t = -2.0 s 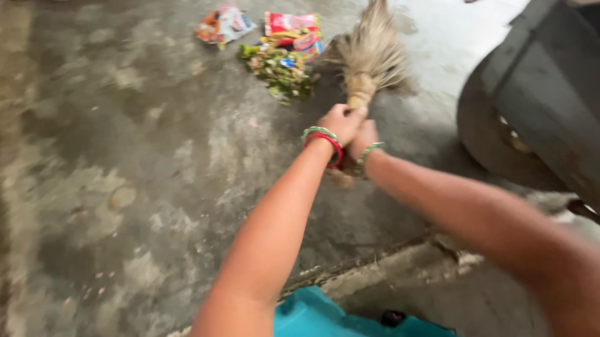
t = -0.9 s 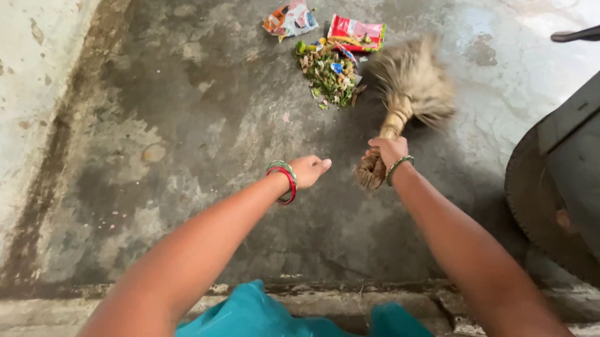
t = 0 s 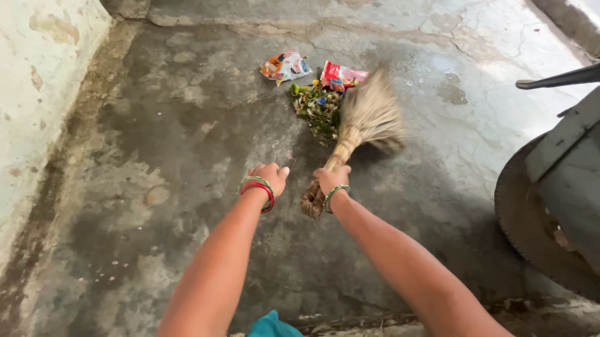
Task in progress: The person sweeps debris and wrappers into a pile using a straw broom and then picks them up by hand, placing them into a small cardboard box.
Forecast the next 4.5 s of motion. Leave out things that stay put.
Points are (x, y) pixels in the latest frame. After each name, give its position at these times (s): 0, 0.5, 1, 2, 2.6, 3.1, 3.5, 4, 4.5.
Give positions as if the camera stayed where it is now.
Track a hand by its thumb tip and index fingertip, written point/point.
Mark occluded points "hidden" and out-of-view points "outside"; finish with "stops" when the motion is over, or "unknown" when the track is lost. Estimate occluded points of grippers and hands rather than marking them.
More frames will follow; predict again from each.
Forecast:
straw broom: (354, 133) (364, 95) (371, 154) (459, 92) (493, 126) (379, 127) (375, 126) (317, 95) (305, 174)
orange and white wrapper: (285, 66) (285, 66) (285, 66) (285, 66) (285, 66) (285, 66) (285, 66) (265, 44) (265, 30)
large red wrapper with green edge: (343, 76) (343, 76) (343, 76) (343, 76) (343, 76) (343, 76) (326, 49) (322, 36) (322, 33)
small red and pink wrapper: (335, 85) (335, 85) (335, 85) (335, 85) (335, 85) (335, 85) (312, 50) (305, 41) (296, 31)
pile of green vegetable scraps: (318, 109) (318, 109) (318, 109) (318, 109) (318, 109) (318, 109) (319, 99) (291, 73) (282, 78)
left hand: (285, 168)/(275, 169) (297, 135)/(293, 126) (280, 172)/(278, 148) (324, 189)/(325, 184) (386, 173)/(385, 154) (342, 159)/(336, 146) (305, 128)/(305, 120) (261, 108)/(262, 105) (249, 131)/(250, 133)
right hand: (315, 171)/(334, 168) (330, 127)/(349, 125) (325, 188)/(343, 190) (414, 135)/(438, 133) (462, 146)/(480, 145) (360, 169)/(381, 159) (344, 182)/(362, 171) (281, 121)/(288, 121) (248, 208)/(263, 207)

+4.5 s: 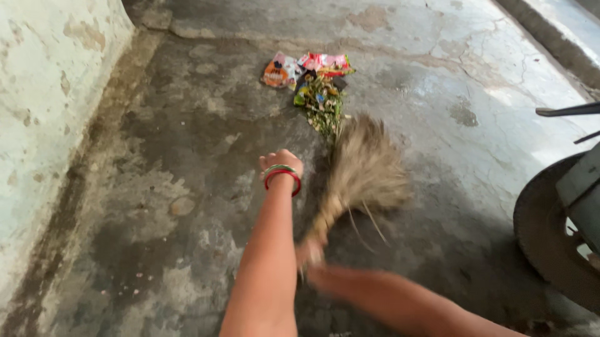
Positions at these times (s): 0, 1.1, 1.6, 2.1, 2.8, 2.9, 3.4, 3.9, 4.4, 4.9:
straw broom: (339, 195) (379, 173) (391, 105) (378, 117) (248, 213) (214, 261) (233, 112) (298, 79) (346, 103) (394, 67)
pile of green vegetable scraps: (322, 103) (340, 90) (322, 104) (325, 97) (329, 89) (329, 89) (329, 89) (329, 89) (340, 84) (324, 92)
left hand: (289, 153)/(287, 155) (303, 163)/(300, 163) (352, 183)/(345, 184) (340, 193)/(331, 190) (344, 123)/(329, 115) (341, 127)/(325, 116) (256, 130)/(238, 124) (287, 135)/(291, 119) (302, 130)/(310, 113) (359, 120)/(357, 120)
right hand: (285, 229)/(296, 228) (414, 225)/(412, 214) (412, 149)/(415, 146) (404, 159)/(406, 159) (330, 180)/(336, 174) (305, 178)/(313, 171) (258, 131)/(270, 124) (320, 112)/(329, 109) (378, 128)/(382, 126) (402, 104)/(405, 110)

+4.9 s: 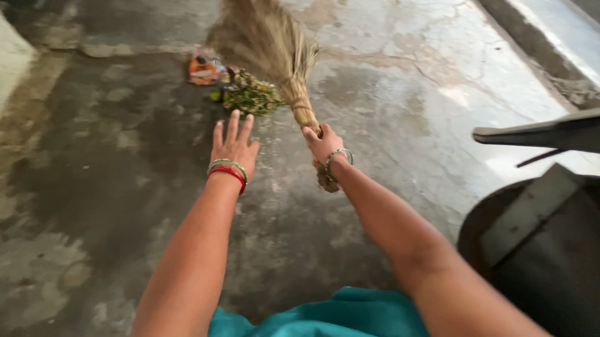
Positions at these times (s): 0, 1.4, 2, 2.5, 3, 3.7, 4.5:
straw broom: (292, 84) (440, 84) (419, 96) (571, 144) (495, 112) (477, 48) (550, 174)
left hand: (250, 153)/(252, 150) (352, 109)/(355, 99) (388, 102)/(388, 94) (398, 117)/(393, 102) (396, 118)/(389, 104) (404, 98)/(402, 85) (463, 97)/(475, 85)
right hand: (303, 129)/(313, 133) (399, 133)/(418, 130) (405, 136)/(416, 135) (483, 148)/(496, 155) (458, 145)/(465, 147) (426, 96)/(446, 101) (503, 133)/(515, 147)

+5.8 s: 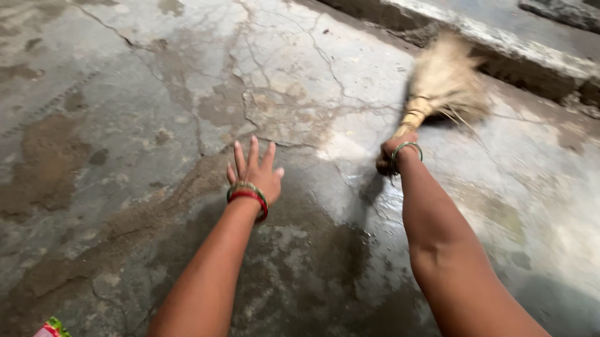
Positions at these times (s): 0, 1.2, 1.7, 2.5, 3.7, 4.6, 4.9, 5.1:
straw broom: (424, 101) (306, 92) (368, 125) (221, 159) (143, 174) (145, 216) (254, 87) (371, 116)
left hand: (280, 171)/(272, 143) (246, 180)/(235, 154) (202, 189)/(181, 165) (156, 257)/(130, 234) (88, 309)/(54, 286) (125, 293)/(96, 273) (126, 286)/(93, 270) (129, 284)/(97, 269)
right hand: (385, 149)/(412, 141) (319, 156)/(329, 137) (331, 179)/(356, 169) (257, 257)/(272, 232) (220, 268)/(229, 242) (237, 273)/(225, 228) (294, 188)/(308, 151) (349, 175)/(385, 149)

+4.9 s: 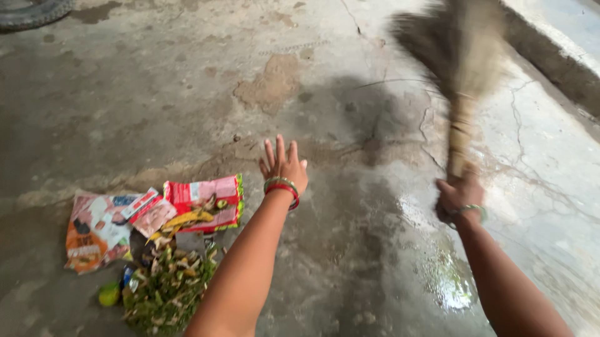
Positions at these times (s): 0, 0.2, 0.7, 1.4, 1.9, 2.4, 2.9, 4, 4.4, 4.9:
straw broom: (464, 94) (536, 169) (439, 73) (351, 91) (362, 157) (251, 141) (264, 200) (117, 309) (67, 238) (230, 289)
large red wrapper with green edge: (204, 203) (204, 203) (204, 203) (204, 203) (204, 203) (204, 203) (204, 203) (204, 203) (53, 181) (73, 190)
small red and pink wrapper: (149, 213) (149, 213) (149, 213) (149, 213) (149, 213) (149, 213) (149, 213) (149, 213) (49, 204) (68, 217)
pile of green vegetable scraps: (167, 288) (167, 288) (167, 288) (167, 288) (167, 288) (167, 288) (167, 288) (113, 256) (106, 294) (85, 286)
left hand: (303, 165)/(293, 143) (303, 165)/(293, 145) (306, 164)/(300, 145) (313, 151)/(309, 149) (237, 171)/(225, 155) (210, 165)/(188, 160) (292, 213)/(268, 207) outside (37, 299)/(16, 291) (188, 325)/(173, 307)
right hand: (437, 181)/(468, 162) (479, 205)/(529, 204) (419, 126)/(438, 111) (401, 202)/(416, 169) (357, 245)/(377, 232) (278, 257)/(294, 230) (229, 289)/(231, 275) (233, 148)/(232, 149) (272, 106)/(273, 107) (328, 111)/(330, 111)

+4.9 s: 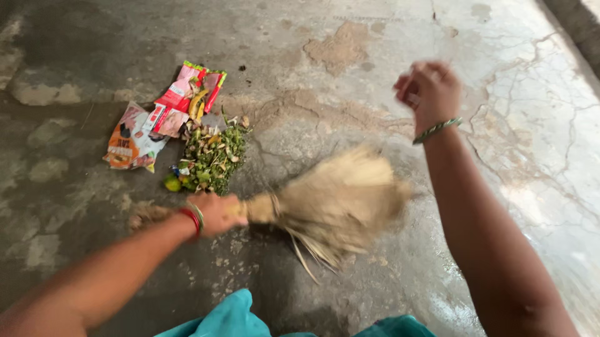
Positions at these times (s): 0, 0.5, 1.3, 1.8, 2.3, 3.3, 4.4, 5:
straw broom: (281, 208) (259, 127) (188, 91) (167, 206) (150, 104) (197, 236) (266, 140) (227, 94)
orange and white wrapper: (134, 138) (134, 138) (134, 138) (134, 138) (134, 138) (134, 138) (27, 35) outside
large red wrapper with green edge: (195, 90) (195, 90) (195, 90) (195, 90) (195, 90) (195, 90) (141, 37) (62, 21)
small red and pink wrapper: (166, 121) (166, 121) (166, 121) (166, 121) (166, 121) hidden (125, 35) (59, 30)
pile of green vegetable scraps: (212, 156) (212, 156) (212, 156) (190, 147) (154, 166) (134, 113) (138, 82) hidden
left hand: (246, 224)/(233, 210) (242, 157)/(225, 159) (171, 120)/(151, 132) (124, 230)/(103, 218) (137, 135)/(113, 144) (122, 109)/(94, 80) (113, 63)/(113, 66) (79, 38)/(38, 34)
right hand: (416, 67)/(418, 67) (420, 93)/(422, 91) (406, 101)/(413, 97) (284, 110)/(286, 106) (250, 130)/(247, 136) (230, 242)/(240, 226) (285, 159)/(297, 152) (234, 116)/(251, 127)

